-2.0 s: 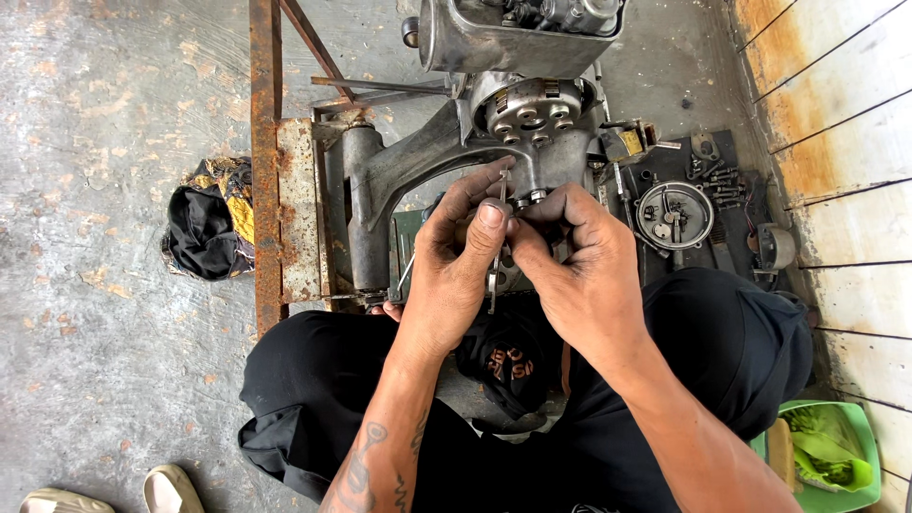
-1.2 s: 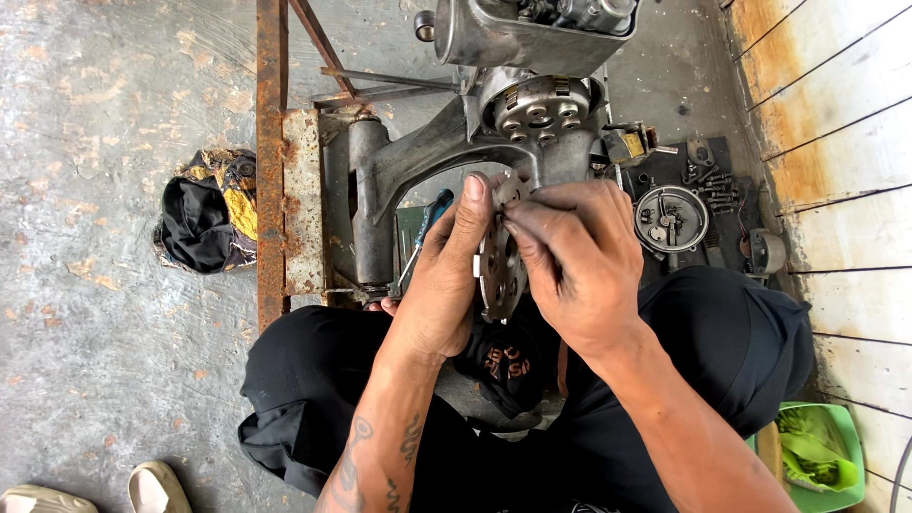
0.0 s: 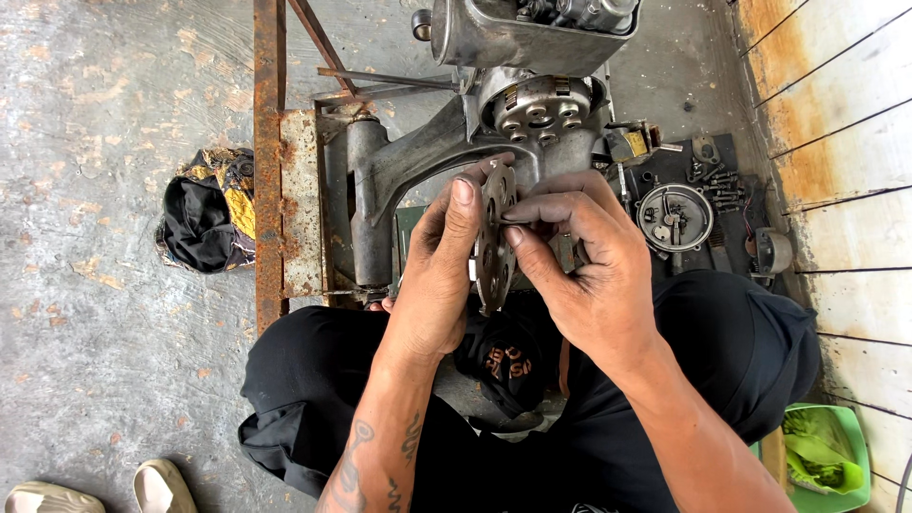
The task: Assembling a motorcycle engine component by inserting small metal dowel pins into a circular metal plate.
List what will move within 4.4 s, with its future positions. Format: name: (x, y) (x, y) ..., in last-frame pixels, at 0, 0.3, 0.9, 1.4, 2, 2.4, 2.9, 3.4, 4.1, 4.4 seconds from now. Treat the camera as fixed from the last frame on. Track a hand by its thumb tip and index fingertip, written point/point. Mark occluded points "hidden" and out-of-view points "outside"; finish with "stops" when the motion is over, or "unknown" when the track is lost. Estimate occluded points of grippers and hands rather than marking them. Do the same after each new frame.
small dark metal pin: (504, 222) (494, 225) (510, 216) (524, 208) (507, 208) (495, 209) (490, 217) (483, 241) (497, 213) (485, 217)
left hand: (466, 187)/(510, 161) (465, 188)/(503, 161) (530, 224)/(502, 148) (455, 185)/(498, 162) (461, 181)/(517, 159) (456, 181)/(506, 172) (472, 183)/(512, 171) (451, 185)/(502, 188) (467, 183)/(512, 176) (460, 178)/(504, 176)
right hand: (512, 227)/(512, 215) (507, 233)/(506, 225) (533, 220)/(533, 227) (531, 221)/(534, 212) (519, 215)/(519, 205) (504, 216)/(502, 204) (501, 224)/(496, 218) (502, 237)/(485, 230) (516, 220)/(508, 208) (511, 226)/(492, 213)

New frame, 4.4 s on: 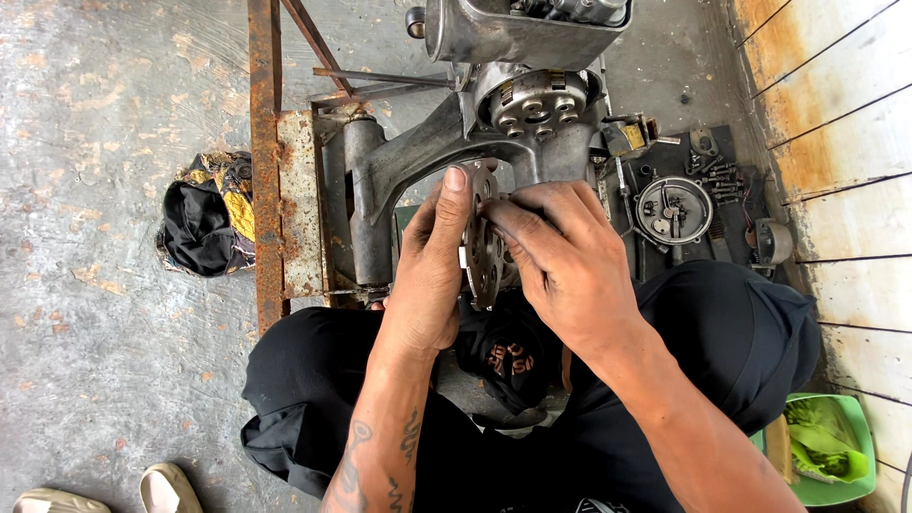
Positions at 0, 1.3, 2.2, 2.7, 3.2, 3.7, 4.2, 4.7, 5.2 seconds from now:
left hand: (457, 173)/(501, 171) (467, 178)/(507, 161) (467, 182)/(506, 162) (473, 183)/(512, 166) (468, 183)/(507, 166) (470, 182)/(508, 171) (471, 183)/(507, 166) (461, 177)/(509, 166) (458, 176)/(508, 165)

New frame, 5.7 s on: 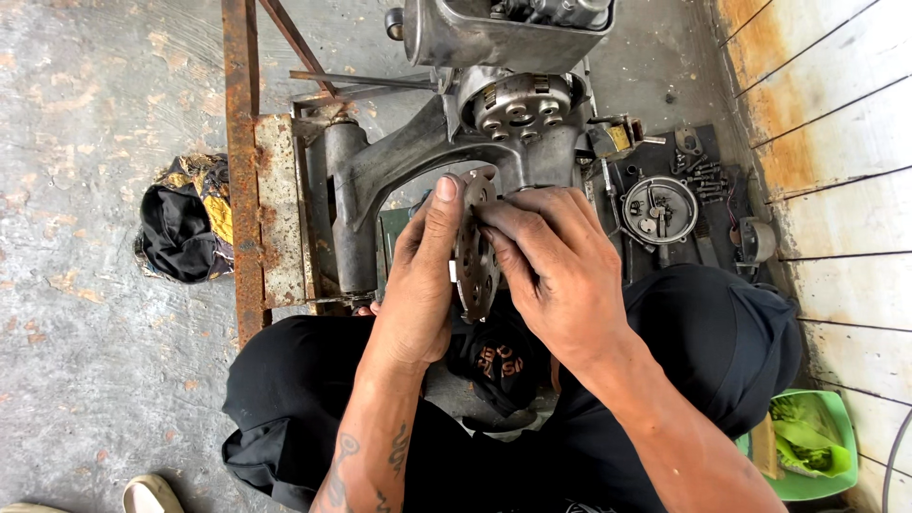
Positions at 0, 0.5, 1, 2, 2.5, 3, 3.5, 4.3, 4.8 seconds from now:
small dark metal pin: (479, 219) hidden hidden hidden hidden hidden (515, 209) (479, 232) hidden
left hand: (449, 182)/(499, 177) (462, 197)/(493, 170) (465, 194)/(493, 172) (463, 197)/(491, 180) (452, 196)/(490, 176) (500, 218)/(490, 172) (424, 182)/(476, 161) (455, 194)/(495, 173) (466, 197)/(487, 176)
right hand: (491, 224)/(483, 208) (490, 219)/(495, 207) (488, 226)/(487, 212) (493, 227)/(488, 219) (489, 230)/(488, 221) (499, 238)/(493, 246) (532, 220)/(530, 210) (491, 235)/(484, 224) (489, 236)/(479, 228)

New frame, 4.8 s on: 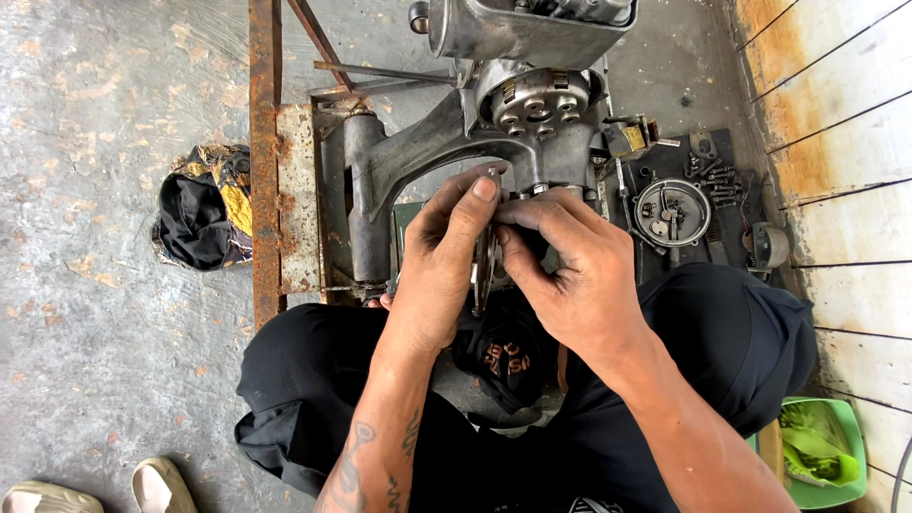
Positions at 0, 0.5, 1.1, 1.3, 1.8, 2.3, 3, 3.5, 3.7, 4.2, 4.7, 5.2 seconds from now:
round metal clutch plate with holes: (486, 244) (492, 243) (509, 223) (486, 231) (493, 235) (489, 244) (497, 230) (493, 235) (489, 233) (498, 245) stops
small dark metal pin: hidden hidden hidden (533, 238) (509, 215) (517, 210) (528, 204) (498, 212) (493, 215) (497, 216) (499, 210) (504, 206)
left hand: (486, 188)/(506, 169) (496, 188)/(514, 167) (528, 222)/(514, 158) (474, 182)/(499, 151) (465, 178)/(514, 156) (491, 190)/(507, 171) (450, 171)/(511, 154) (474, 179)/(511, 155) (476, 179)/(506, 156) (475, 182)/(521, 180) (475, 180)/(524, 183) (479, 174)/(527, 174)
right hand: (507, 227)/(498, 219) (508, 230)/(509, 228) (526, 229)/(537, 248) (541, 238)/(520, 239) (521, 224)/(520, 208) (507, 228)/(501, 223) (541, 218)/(534, 209) (510, 216)/(515, 205) (503, 223)/(504, 215) (512, 215)/(506, 209) stops

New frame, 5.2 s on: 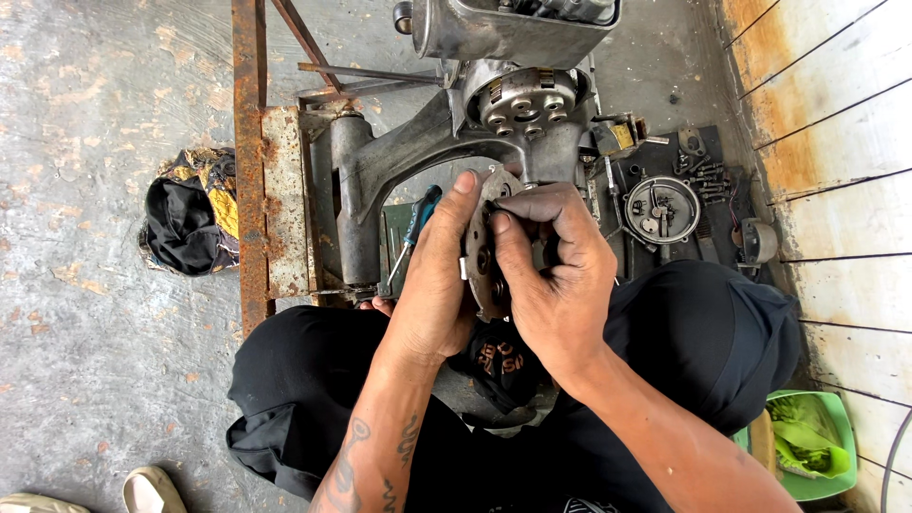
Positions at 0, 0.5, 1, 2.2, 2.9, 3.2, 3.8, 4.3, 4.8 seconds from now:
round metal clutch plate with holes: (490, 245) (491, 243) (492, 244) (485, 248) (473, 235) (482, 231) (465, 228) (477, 238) (467, 237)
small dark metal pin: (492, 208) (491, 207) (491, 209) (484, 214) (480, 227) (503, 202) hidden hidden (511, 193)
left hand: (466, 176)/(515, 175) (469, 181)/(508, 166) (476, 184)/(504, 185) (453, 178)/(507, 176) (462, 180)/(483, 187) (443, 164)/(505, 158) (437, 172)/(475, 155) (440, 173)/(489, 170) (413, 175)/(484, 156)
right hand: (503, 215)/(501, 213) (505, 214)/(501, 210) (500, 213)/(495, 212) (498, 217)/(492, 202) (491, 230)/(480, 224) (515, 208)/(507, 200) (491, 257)/(452, 201) (512, 249)/(477, 200) (526, 204)/(521, 192)

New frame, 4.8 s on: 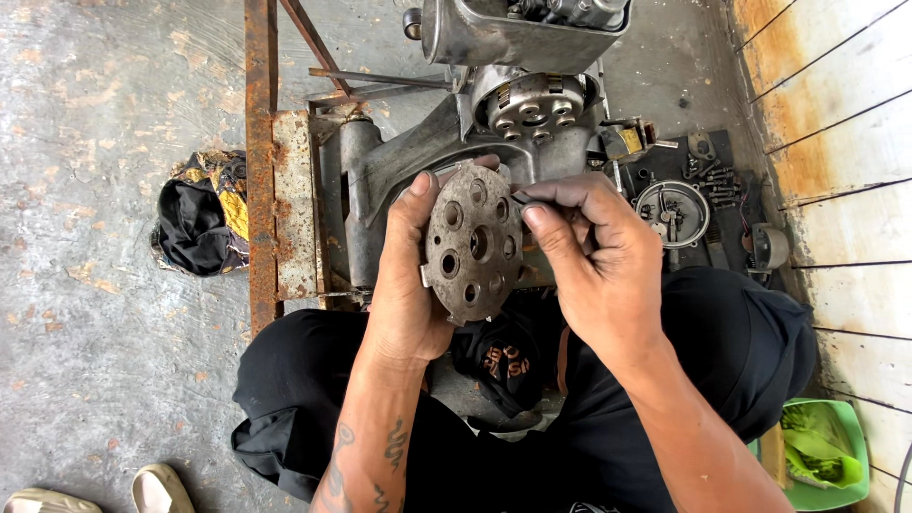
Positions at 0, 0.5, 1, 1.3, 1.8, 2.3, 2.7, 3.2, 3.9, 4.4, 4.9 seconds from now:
round metal clutch plate with holes: (475, 242) (491, 249) (497, 251) (497, 251) (480, 255) (483, 257) (486, 251) (490, 252) (492, 249) (491, 252) (476, 245)
small dark metal pin: (519, 200) (510, 196) (511, 196) (509, 197) (485, 218) (508, 200) (497, 205) (499, 208) (502, 212) (504, 208) hidden
left hand: (421, 181)/(492, 162) (463, 190)/(513, 168) (476, 194)/(516, 172) (475, 191)/(518, 169) (438, 190)/(500, 179) (428, 187)/(507, 180) (442, 186)/(508, 174) (458, 190)/(509, 174) (469, 190)/(505, 172) (467, 195)/(514, 176) (430, 184)/(492, 176)
right hand: (533, 211)/(529, 199) (521, 205)/(520, 198) (523, 204)/(520, 197) (522, 201)/(518, 196) (500, 215)/(491, 209) (521, 205)/(526, 196) (511, 205)/(506, 199) (510, 201)/(504, 193) (513, 215)/(507, 208) (513, 211)/(502, 207) (529, 243)/(494, 178)

